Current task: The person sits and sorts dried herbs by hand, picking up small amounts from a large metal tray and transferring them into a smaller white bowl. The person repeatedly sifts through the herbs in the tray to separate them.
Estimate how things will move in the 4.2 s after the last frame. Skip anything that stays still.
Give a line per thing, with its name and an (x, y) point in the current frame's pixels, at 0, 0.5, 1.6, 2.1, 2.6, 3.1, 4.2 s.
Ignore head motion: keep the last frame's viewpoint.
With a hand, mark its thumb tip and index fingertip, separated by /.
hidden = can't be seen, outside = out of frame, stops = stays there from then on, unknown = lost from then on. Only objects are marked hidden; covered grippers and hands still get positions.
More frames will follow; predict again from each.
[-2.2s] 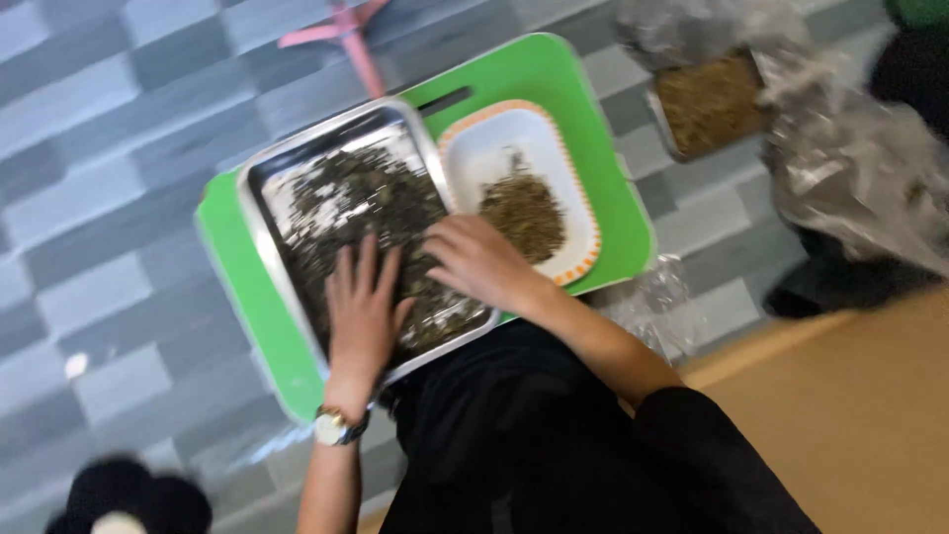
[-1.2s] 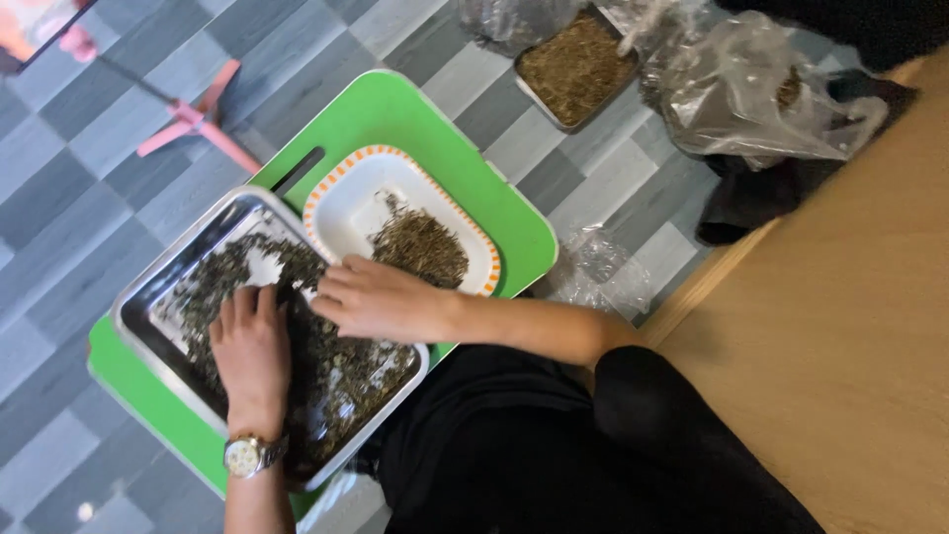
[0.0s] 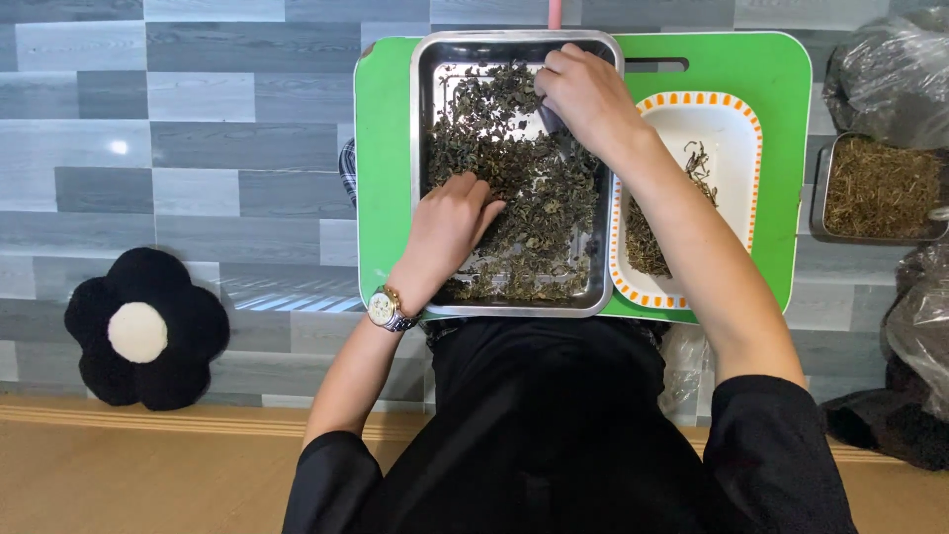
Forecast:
pile of dark green dried herb leaves: (512, 181) (514, 180) (486, 183) (480, 193) (524, 174) (514, 165) (511, 187)
left hand: (497, 202)/(480, 204) (493, 219)/(478, 203) (521, 89)/(511, 86) (500, 97)/(487, 94) (511, 203)/(514, 184) (524, 229)/(523, 220) (498, 67)/(483, 66)
right hand: (547, 100)/(547, 92) (553, 98)/(560, 98) (557, 214)/(550, 210) (640, 225)/(641, 226) (598, 213)/(608, 207) (535, 221)/(541, 220) (659, 230)/(662, 218)

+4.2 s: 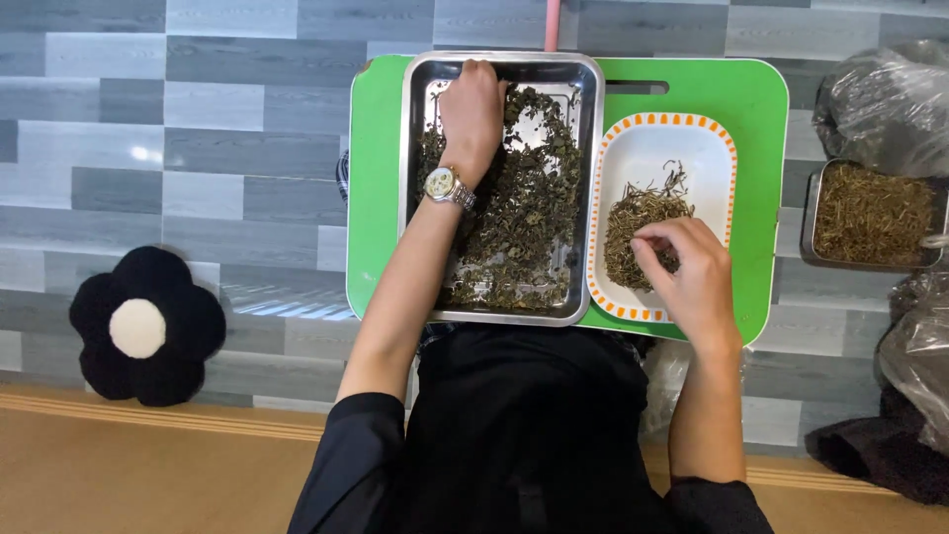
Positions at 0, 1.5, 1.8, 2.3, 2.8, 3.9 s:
pile of dark green dried herb leaves: (507, 200) (501, 202) (498, 199) (493, 189) stops
left hand: (497, 87)/(483, 85) (520, 107)/(517, 82) (535, 147)/(529, 122) (489, 225)/(477, 186) (485, 248)/(461, 207) (485, 246)/(464, 207)
right hand: (637, 246)/(640, 234) (632, 252)/(634, 240) (626, 197)/(625, 193) (541, 86)/(536, 86) (539, 80)/(540, 78) (537, 79)/(537, 73)

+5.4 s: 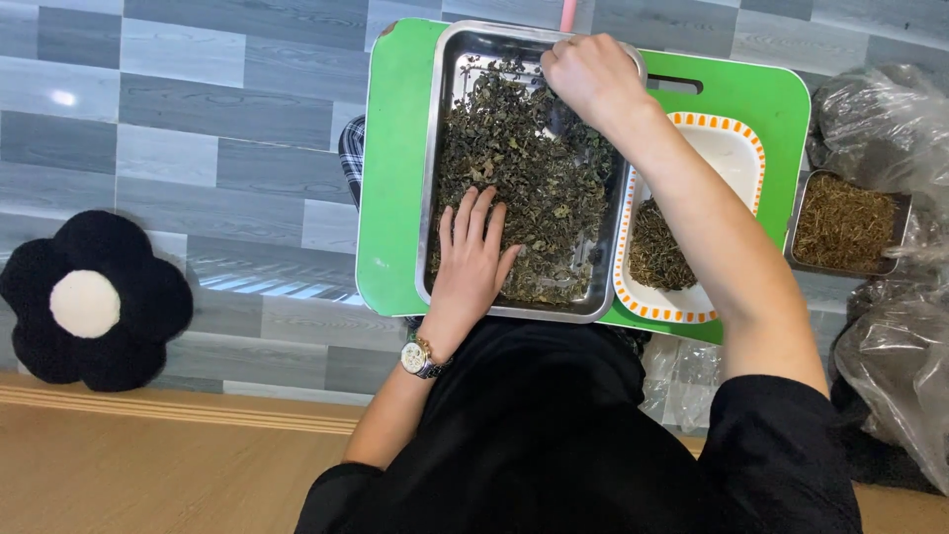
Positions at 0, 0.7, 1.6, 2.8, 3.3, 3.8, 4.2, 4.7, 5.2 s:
pile of dark green dried herb leaves: (522, 181) (522, 180) (525, 181) (513, 190) (489, 178) (475, 176) (469, 165) (454, 161) (495, 177)
left hand: (518, 246)/(498, 204) (518, 247)/(498, 205) (519, 247)/(498, 204) (535, 88)/(509, 67) (514, 83)/(492, 78) (499, 87)/(478, 87) (485, 85)/(469, 78) (460, 69)/(447, 63) (482, 110)/(478, 101)
right hand: (566, 68)/(567, 61) (577, 65)/(576, 64) (565, 74)/(567, 70) (690, 268)/(701, 270) (678, 272)/(701, 285) (680, 269)/(683, 268) (687, 267)/(684, 268) (679, 265)/(675, 265) (664, 259)/(664, 261)

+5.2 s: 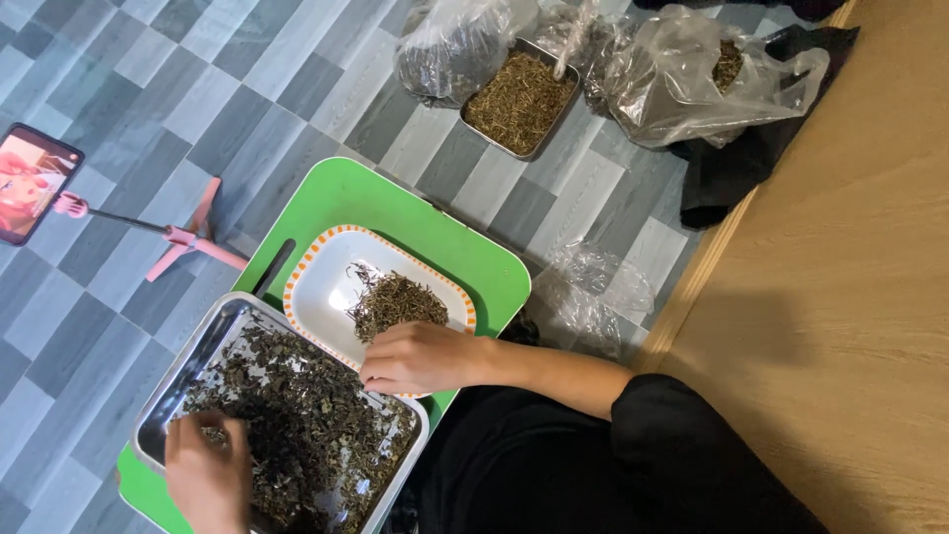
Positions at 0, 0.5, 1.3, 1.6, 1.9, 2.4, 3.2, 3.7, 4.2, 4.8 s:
pile of dark green dried herb leaves: (294, 423) (279, 405) (242, 429) (239, 435) (267, 415) (285, 403) (271, 413) (260, 418) (289, 395) (288, 394)
left hand: (227, 425)/(218, 426) (291, 447)/(287, 440) (352, 434)/(346, 421) (336, 424)/(335, 431) (346, 404)/(275, 392) (284, 359)/(278, 350) (339, 416)/(307, 381) (345, 397)/(332, 379) (327, 374)/(261, 376) (215, 414)/(208, 409)
right hand: (369, 380)/(372, 378) (327, 426)/(332, 410) (367, 401)/(362, 397) (409, 314)/(399, 312) (397, 326)/(392, 324) (388, 333)/(388, 333) (383, 335)/(386, 335) (386, 331)/(388, 333) (391, 335)/(387, 333) (393, 336)/(387, 334)

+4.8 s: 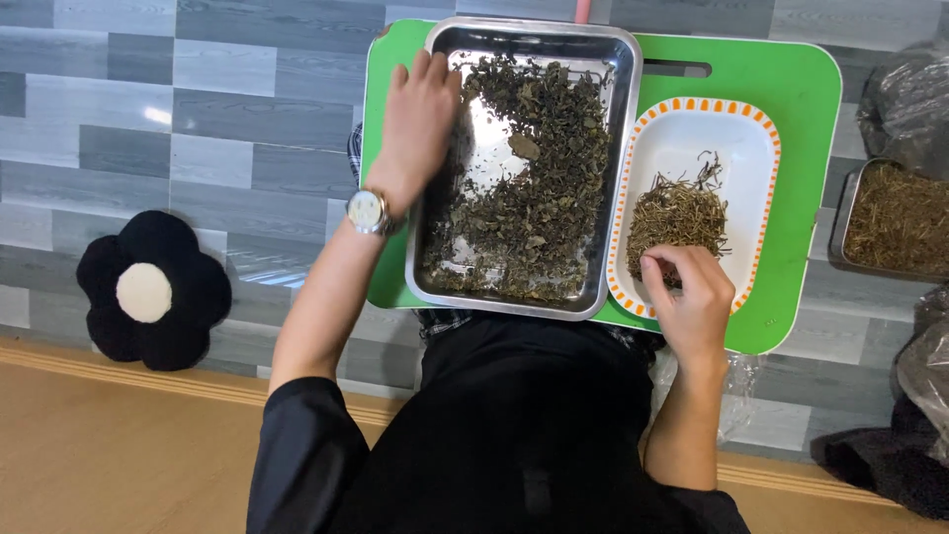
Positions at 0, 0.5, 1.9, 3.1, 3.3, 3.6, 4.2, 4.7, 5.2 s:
left hand: (442, 101)/(447, 91) (462, 140)/(471, 142) (489, 176)/(492, 167) (544, 271)/(543, 272) (545, 272)/(544, 273) (545, 280)/(534, 282) (548, 283)/(538, 281) (531, 278)/(516, 241) (552, 278)/(583, 208)
right hand: (647, 260)/(651, 255) (645, 254)/(645, 259) (645, 253)/(644, 255) (554, 274)/(552, 278) (559, 277)/(557, 282) (554, 286)/(557, 290) (557, 284)/(557, 285) (677, 262)/(676, 263) (687, 254)/(690, 253)

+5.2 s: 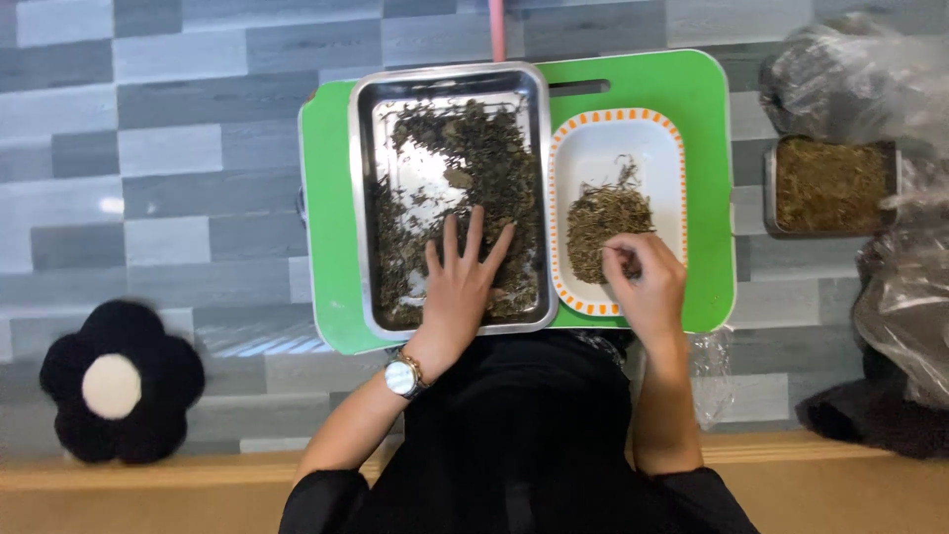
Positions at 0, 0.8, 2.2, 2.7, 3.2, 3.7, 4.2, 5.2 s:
pile of dark green dried herb leaves: (460, 208) (464, 223) (423, 213) (422, 209) (436, 202) (445, 195) (472, 204) (446, 201)
left hand: (499, 293)/(509, 224) (455, 213)/(464, 190) (438, 291)/(429, 259) (447, 283)/(426, 242) (467, 294)/(454, 259) (468, 299)/(459, 262) (465, 296)/(459, 256) (473, 322)/(453, 281)
right hand: (606, 247)/(607, 245) (606, 265)/(607, 266) (471, 287)/(464, 246) (465, 259)/(460, 234) (410, 225)/(396, 197) (405, 223)/(390, 211) (471, 245)/(458, 234) (434, 236)/(414, 227)

